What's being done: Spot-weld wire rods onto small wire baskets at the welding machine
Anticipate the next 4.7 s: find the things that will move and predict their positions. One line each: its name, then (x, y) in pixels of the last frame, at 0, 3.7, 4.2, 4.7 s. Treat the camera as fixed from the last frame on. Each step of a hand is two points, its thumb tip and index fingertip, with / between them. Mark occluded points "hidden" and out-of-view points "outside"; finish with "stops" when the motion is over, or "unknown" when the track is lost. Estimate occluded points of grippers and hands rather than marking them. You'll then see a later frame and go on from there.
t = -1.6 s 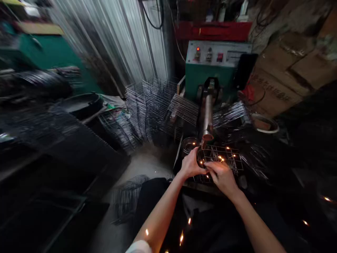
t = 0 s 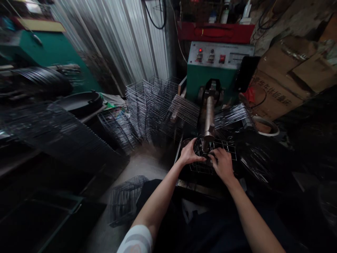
small wire basket: (212, 156) (199, 154) (205, 156) (211, 163)
left hand: (205, 160)/(197, 138) (183, 165)/(178, 162) (195, 168)/(188, 143) (201, 168)/(198, 144)
right hand: (210, 155)/(210, 155) (288, 244)/(289, 246) (283, 232)/(280, 233) unknown

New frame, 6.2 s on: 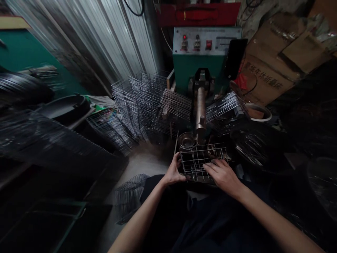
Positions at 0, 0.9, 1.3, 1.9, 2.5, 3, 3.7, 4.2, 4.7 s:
small wire basket: (203, 162) (200, 156) (200, 156) (196, 147) (196, 143) (197, 144) (199, 169) (203, 162) (201, 154)
handful of short wire rods: (210, 165) (205, 158) (207, 155) (208, 147) (208, 146) (221, 156) (206, 174) (206, 169) (205, 158)
left hand: (190, 179)/(182, 152) (187, 170)/(178, 147) (187, 168)/(179, 146) (185, 156)/(178, 136) (185, 152)/(180, 132) (185, 158)/(181, 140) (196, 176)/(193, 148) (197, 170)/(190, 146) (197, 162)/(190, 140)
right hand: (212, 170)/(203, 166) (208, 162)/(199, 159) (204, 159)/(202, 157) (203, 145)/(205, 145) (203, 142)/(206, 144) (216, 156)/(216, 156) (203, 174)/(200, 175) (207, 171)/(200, 165) (208, 161)/(199, 158)

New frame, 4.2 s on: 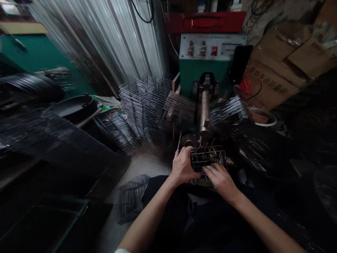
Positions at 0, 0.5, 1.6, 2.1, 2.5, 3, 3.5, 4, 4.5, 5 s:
small wire basket: (205, 164) (203, 157) (199, 147) (202, 162) (201, 178) (203, 170) (205, 176) (215, 177) (205, 176) (206, 172)
handful of short wire rods: (209, 172) (208, 161) (230, 155) (232, 173) (209, 181) (211, 172) (215, 178) (227, 177) (241, 186) (214, 185)
left hand: (199, 173)/(194, 148) (200, 164)/(193, 142) (188, 161)/(177, 133) (185, 174)/(180, 150) (197, 183)/(196, 149) (200, 177)/(200, 143) (198, 180)/(192, 142) (199, 197)/(194, 166) (198, 185)/(194, 152) (201, 180)/(199, 145)
right hand: (210, 174)/(203, 168) (211, 164)/(202, 160) (226, 155)/(224, 152) (227, 175)/(228, 173) (206, 181)/(204, 182) (212, 176)/(206, 176) (214, 180)/(209, 179) (225, 181)/(221, 180) (230, 186)/(228, 184) (211, 181)/(206, 179)

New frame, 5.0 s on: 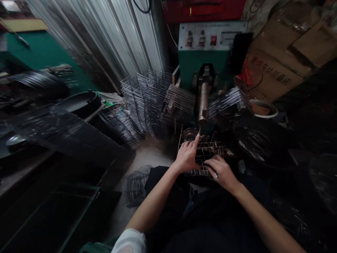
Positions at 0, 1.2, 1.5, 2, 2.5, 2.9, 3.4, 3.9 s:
small wire basket: (204, 158) (203, 152) (203, 151) (202, 147) (201, 142) (201, 139) stops
handful of short wire rods: (212, 169) (207, 158) (206, 158) (207, 151) (207, 143) (209, 138) (209, 136) hidden
left hand: (200, 166)/(198, 134) (199, 159)/(194, 127) (199, 160)/(194, 127) (200, 153)/(193, 121) (201, 145)/(193, 114) (198, 140)/(194, 110) (198, 138)/(195, 110) (188, 121)/(190, 122)
right hand: (209, 165)/(204, 164) (207, 159)/(201, 157) (207, 160)/(201, 157) (207, 152)/(201, 150) (205, 142)/(204, 142) (207, 137)/(208, 138) (207, 134)/(207, 135) (208, 120)/(209, 122)

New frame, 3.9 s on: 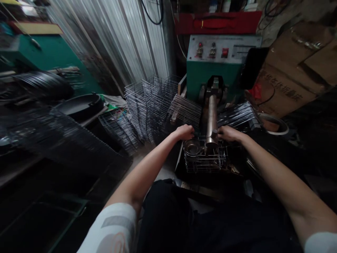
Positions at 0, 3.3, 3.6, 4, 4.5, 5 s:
wire grid base panel: hidden (206, 215) (206, 215) (206, 215) (206, 215) (210, 221)
bent wire grid piece: hidden (161, 119) (167, 125) (176, 135) (158, 187) hidden
left hand: (193, 135)/(194, 135) (165, 123)/(163, 119) unknown
right hand: (215, 136)/(216, 138) (213, 183)/(216, 186) (257, 162)/(253, 161) (262, 130)/(263, 128) (264, 126)/(263, 122) (265, 130)/(261, 127)

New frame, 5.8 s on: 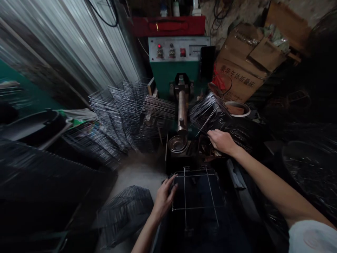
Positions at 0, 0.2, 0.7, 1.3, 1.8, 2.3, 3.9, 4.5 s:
wire grid base panel: (196, 195) (196, 196) (197, 197) (201, 209) stops
bent wire grid piece: hidden hidden hidden hidden hidden hidden (187, 187) (199, 186)
rectangular wire rim: (210, 128) (208, 134) (207, 156) (203, 229) (203, 209) (203, 208) (203, 231) (204, 205)
left hand: (177, 185)/(178, 175) (176, 185)/(177, 175) (177, 185)/(177, 177) (157, 198)/(166, 184) (177, 192)/(175, 178) (179, 195)/(175, 178) (130, 213)/(143, 181) (182, 178)/(177, 169)
right hand: (210, 138)/(209, 138) (209, 144)/(208, 145) (217, 153)/(216, 153) (238, 186)/(232, 176) (224, 186)/(221, 175) (223, 191)/(219, 179) (221, 205)/(215, 176) (221, 184)/(218, 171)

